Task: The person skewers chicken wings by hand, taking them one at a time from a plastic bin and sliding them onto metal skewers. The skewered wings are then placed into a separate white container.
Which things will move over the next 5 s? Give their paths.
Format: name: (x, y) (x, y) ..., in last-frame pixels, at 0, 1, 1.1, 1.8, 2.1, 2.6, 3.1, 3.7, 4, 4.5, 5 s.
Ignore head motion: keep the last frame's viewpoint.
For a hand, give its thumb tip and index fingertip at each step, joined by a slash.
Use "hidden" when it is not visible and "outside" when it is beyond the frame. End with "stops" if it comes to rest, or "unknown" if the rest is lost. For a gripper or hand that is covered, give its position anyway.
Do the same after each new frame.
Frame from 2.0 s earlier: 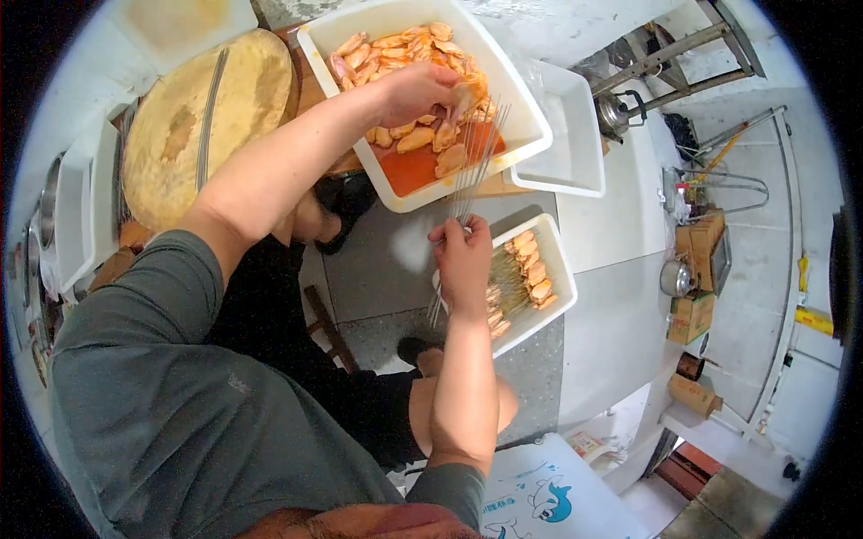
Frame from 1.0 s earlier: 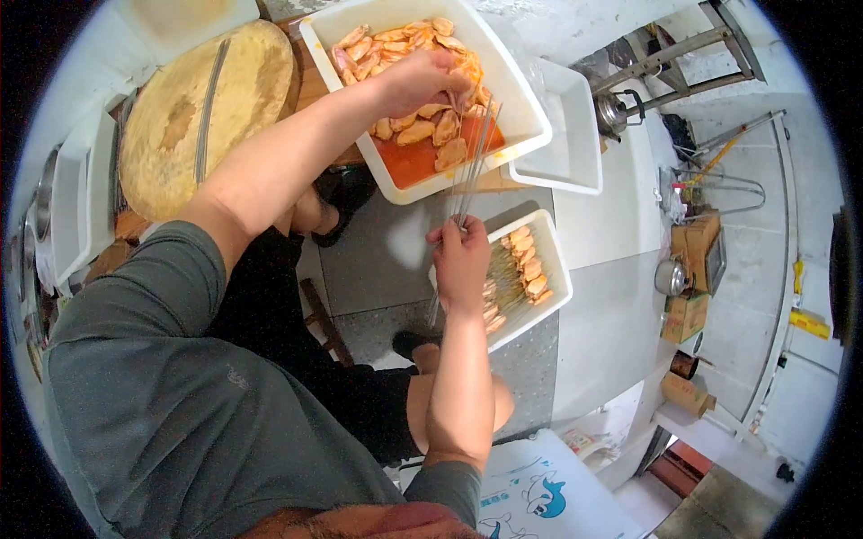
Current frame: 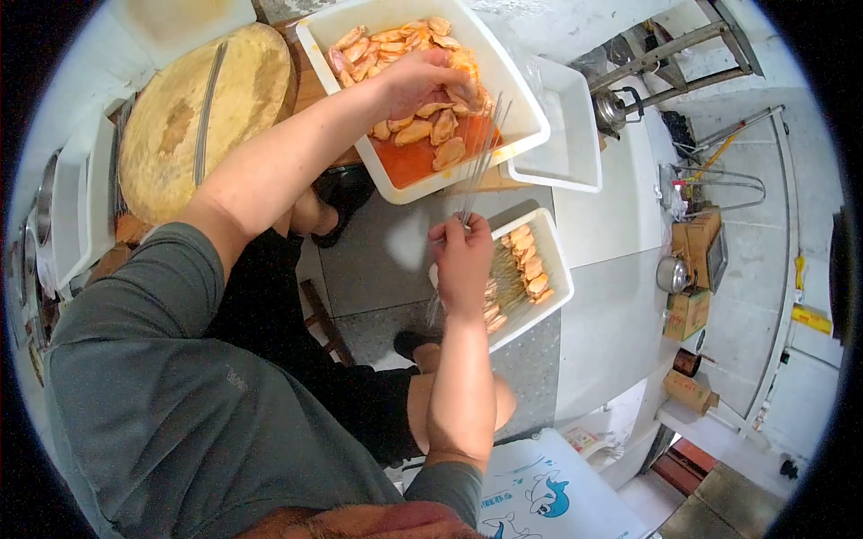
bundle of thin metal skewers: (465, 209) (456, 204) (459, 205) (467, 199) (466, 198) (468, 185) (469, 182) (470, 186) (465, 196) stops
marinated chicken wing: (465, 92) (457, 89) (457, 89) (470, 104) (464, 99) (474, 106) (477, 110) (469, 96) (458, 67) (457, 60) (463, 67)
left hand: (471, 73)/(472, 76) (463, 72)/(463, 76) (465, 74)/(464, 78) (479, 101)/(478, 106) (477, 83)/(477, 94) (482, 97)/(478, 109) (485, 108)/(480, 114) (477, 95)/(476, 100) (463, 64)/(463, 72) (458, 54)/(460, 63) (466, 62)/(469, 74)
right hand: (450, 219)/(451, 216) (446, 214)/(443, 216) (446, 214)/(444, 216) (454, 206)/(447, 211) (455, 201)/(449, 207) (457, 183)/(451, 191) (453, 184)/(452, 184) (458, 190)/(450, 192) (454, 204)/(448, 207) (453, 213)/(448, 215) (452, 209)/(446, 219)

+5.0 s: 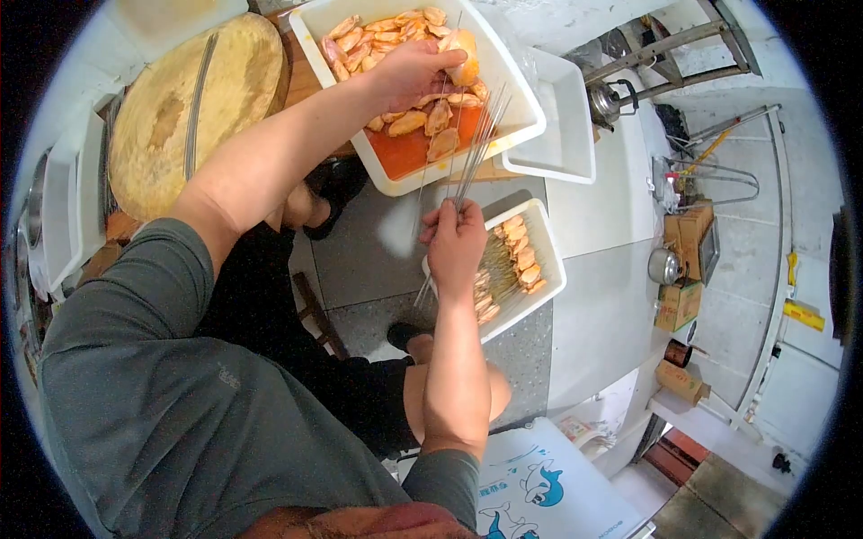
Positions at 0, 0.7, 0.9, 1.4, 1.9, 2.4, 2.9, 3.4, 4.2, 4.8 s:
bundle of thin metal skewers: (461, 193) (473, 188) (469, 184) (470, 171) (471, 174) (485, 205) (502, 317) (483, 303) (523, 288) (541, 276)
marinated chicken wing: (460, 58) (470, 77) (467, 78) (475, 98) (464, 83) (481, 102) (535, 276) stops
left hand: (464, 53)/(467, 65) (475, 73)/(475, 82) (474, 66)/(474, 75) (479, 87)/(480, 92) (470, 73)/(468, 80) (462, 89)/(452, 89) (380, 125)/(378, 107) (366, 115)/(376, 110) (397, 145)/(401, 132) (392, 112)/(413, 99)
right hand: (448, 201)/(442, 211) (459, 190)/(451, 204) (455, 190)/(448, 201) (456, 175)/(448, 185) (459, 180)/(453, 180) (467, 206)/(462, 209) (510, 308)/(509, 309) (490, 291)/(492, 292) (519, 280)/(513, 280) (537, 269)/(530, 269)

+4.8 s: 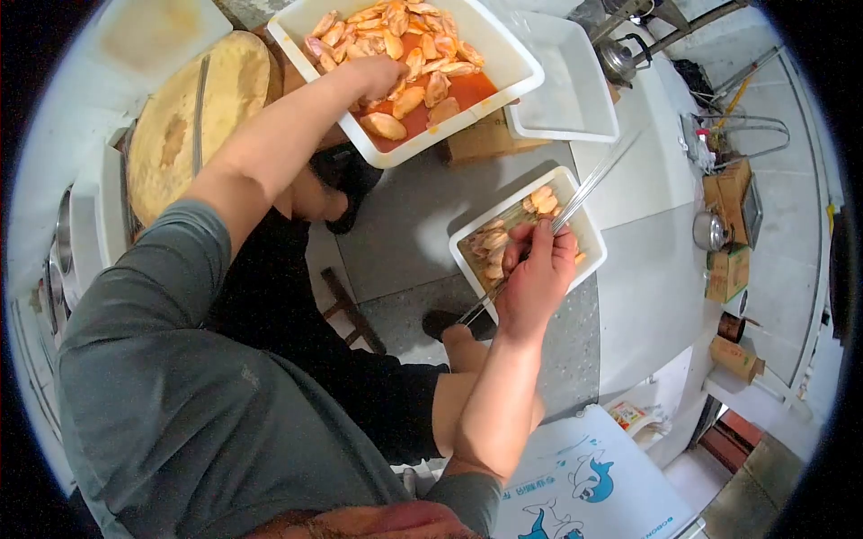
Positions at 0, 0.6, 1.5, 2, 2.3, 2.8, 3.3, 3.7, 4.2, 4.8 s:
bundle of thin metal skewers: (553, 229) (544, 222) (454, 170) (456, 162) (459, 160) (463, 148) (465, 130) (465, 118) (460, 117) (463, 133)
marinated chicken wing: (391, 77) (387, 91) (429, 36) (433, 39) (441, 44) (453, 56) (454, 60) (453, 58) (449, 40) (424, 21)
left hand: (382, 91)/(403, 75) (382, 94)/(396, 86) (429, 26)/(425, 28) (440, 31)/(434, 36) (445, 37)/(443, 45) (457, 51)/(461, 55) (458, 54)/(460, 57) (460, 54)/(461, 57) (442, 30)/(448, 39) (425, 19)/(433, 28)
right hand: (547, 222)/(538, 222) (536, 216)/(525, 218) (441, 173)/(441, 178) (445, 167)/(443, 167) (446, 164)/(443, 165) (449, 150)/(445, 156) (450, 134)/(443, 141) (454, 120)/(448, 122) (445, 126)/(442, 129) (450, 138)/(446, 143)

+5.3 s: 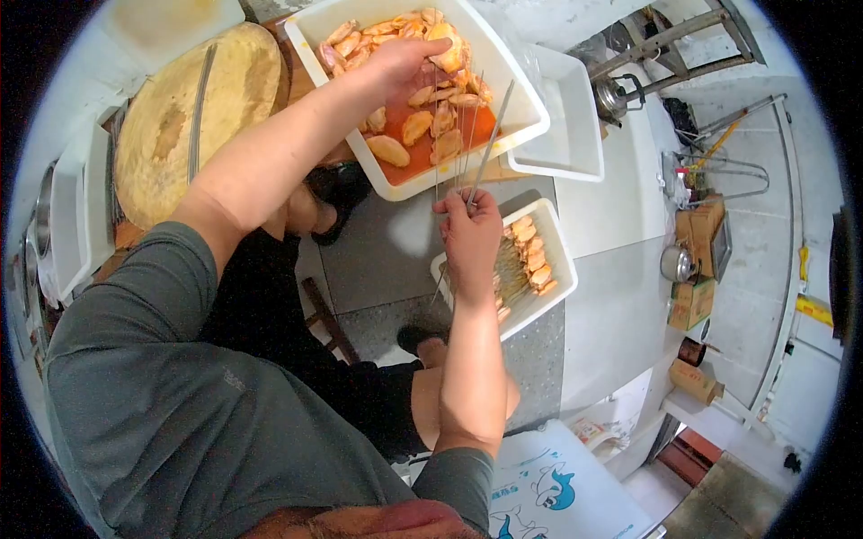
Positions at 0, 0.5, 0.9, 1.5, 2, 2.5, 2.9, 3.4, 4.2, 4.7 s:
bundle of thin metal skewers: (472, 197) (471, 194) (468, 194) (469, 191) (471, 187) (480, 176) (486, 165) (478, 168) (469, 177) (461, 189)
marinated chicken wing: (446, 47) (450, 48) (450, 47) (452, 46) (460, 55) (474, 75) (477, 89) (473, 77) (466, 61) (453, 70)
left hand: (449, 42)/(451, 51) (456, 47)/(452, 53) (457, 46)/(452, 51) (458, 42)/(451, 50) (466, 55)/(464, 62) (480, 81)/(482, 83) (484, 93)/(486, 96) (477, 78)/(477, 82) (469, 65)/(460, 68) (460, 63)/(465, 74)
right hand: (453, 194)/(453, 197) (451, 191)/(450, 195) (449, 190)/(450, 194) (454, 190)/(450, 194) (456, 186)/(450, 192) (468, 173)/(461, 179) (472, 162)/(465, 166) (466, 164)/(458, 170) (460, 174)/(451, 178) (452, 189)/(448, 191)

